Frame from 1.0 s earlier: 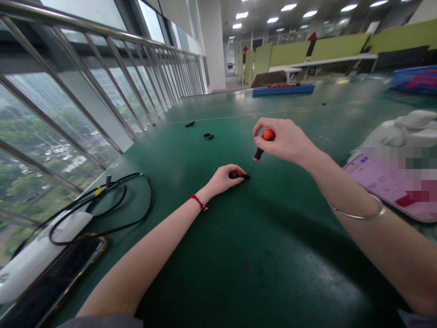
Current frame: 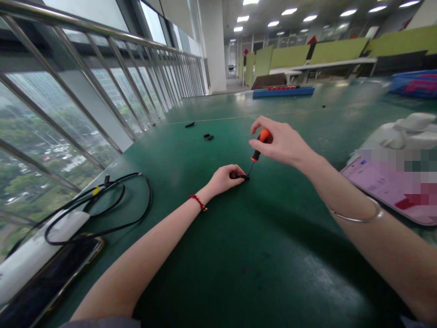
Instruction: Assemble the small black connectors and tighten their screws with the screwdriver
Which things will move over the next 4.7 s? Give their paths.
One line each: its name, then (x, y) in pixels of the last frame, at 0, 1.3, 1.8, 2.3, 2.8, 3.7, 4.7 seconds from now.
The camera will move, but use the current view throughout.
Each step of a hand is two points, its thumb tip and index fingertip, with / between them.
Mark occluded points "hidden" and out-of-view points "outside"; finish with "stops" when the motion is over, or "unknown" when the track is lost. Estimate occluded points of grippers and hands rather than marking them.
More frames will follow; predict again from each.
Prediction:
right hand: (251, 143)/(252, 138) (250, 143)/(252, 143) (249, 143)/(254, 146) (251, 145)/(251, 136) (252, 138)/(255, 142) (253, 146)/(251, 138) (256, 138)/(259, 144)

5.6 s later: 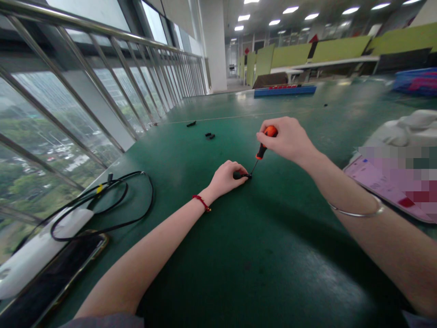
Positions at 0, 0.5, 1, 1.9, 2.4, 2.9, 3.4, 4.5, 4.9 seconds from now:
orange and black screwdriver: (263, 149) (259, 146) (259, 171) (258, 170) (275, 155) (275, 162) (273, 163) stops
right hand: (259, 136)/(261, 141) (256, 139)/(258, 141) (256, 181)/(254, 173) (254, 178)/(252, 172) (269, 158)/(270, 158) (273, 154)/(276, 162) (271, 156)/(274, 164) (270, 157)/(273, 163) (264, 155)/(269, 157)

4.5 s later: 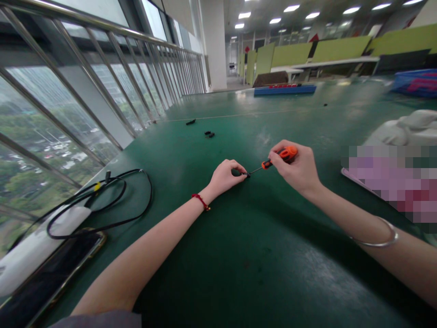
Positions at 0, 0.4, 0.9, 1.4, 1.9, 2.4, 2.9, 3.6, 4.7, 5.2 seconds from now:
orange and black screwdriver: (272, 161) (271, 162) (270, 159) (273, 153) (262, 171) stops
left hand: (246, 176)/(245, 176) (246, 176)/(245, 175) (245, 176)/(246, 175) (247, 175)/(245, 173) (250, 182)/(249, 181) (247, 183)/(247, 181) (247, 183)/(246, 180) (243, 180)/(244, 179) (237, 185)/(241, 186) (244, 188)/(243, 189)
right hand: (270, 156)/(273, 161) (264, 154)/(269, 156) (260, 158)/(268, 149) (269, 159)/(266, 157) (261, 180)/(257, 175) (250, 183)/(250, 183) (252, 183)/(252, 184) (260, 175)/(258, 176) (258, 192)/(259, 198) (259, 194)/(260, 197)

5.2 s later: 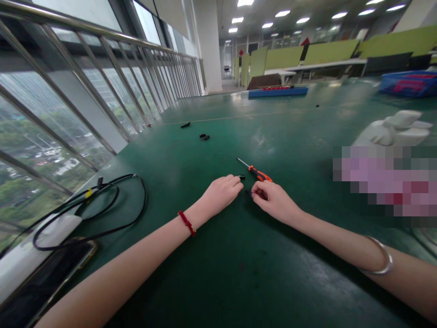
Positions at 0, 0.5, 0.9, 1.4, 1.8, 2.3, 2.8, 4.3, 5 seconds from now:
left hand: (239, 190)/(238, 191) (238, 196)/(237, 198) (238, 198)/(238, 198) (236, 198)/(236, 200) (240, 197)/(238, 200) (244, 193)/(246, 196) (244, 197)/(245, 200) (240, 198)/(241, 199) (244, 199)/(242, 198)
right hand: (254, 196)/(254, 199) (251, 199)/(251, 204) (250, 201)/(251, 206) (249, 202)/(250, 206) (248, 203)/(250, 208) (246, 195)/(248, 204) (246, 194)/(252, 203) (252, 189)/(259, 200) (251, 192)/(259, 202)

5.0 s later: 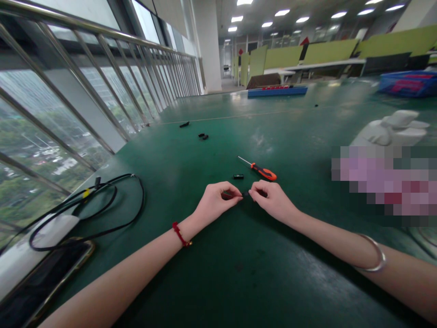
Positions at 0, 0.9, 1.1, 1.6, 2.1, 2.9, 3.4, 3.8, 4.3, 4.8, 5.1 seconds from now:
orange and black screwdriver: (258, 169) (258, 169) (258, 169) (258, 169) (258, 169) (258, 169) (258, 170) (262, 151) (257, 143) (253, 147) (253, 147)
tiny black connector piece: (243, 196) (244, 194) (244, 192) (245, 191) (235, 170) hidden hidden hidden hidden hidden hidden
left hand: (242, 199)/(241, 198) (244, 199)/(241, 196) (243, 196)/(242, 192) (243, 195)/(244, 193) (233, 173)/(234, 172) (240, 176)/(240, 175) (241, 178)/(240, 173) (239, 177)/(239, 177) stops
right hand: (249, 192)/(257, 201) (249, 193)/(257, 201) (248, 192)/(256, 201) (247, 190)/(252, 202) (248, 192)/(246, 192) (249, 192)/(246, 193) (261, 177)/(265, 164) (263, 149)/(263, 149) (255, 129)/(263, 137) (252, 133)/(259, 140) (251, 134)/(259, 140)

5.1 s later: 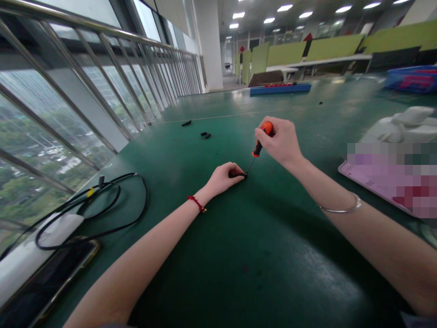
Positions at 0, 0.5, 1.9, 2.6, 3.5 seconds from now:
right hand: (256, 132)/(265, 138) (258, 131)/(266, 138) (252, 134)/(255, 134) (251, 132)/(256, 138) (249, 137)/(252, 134)

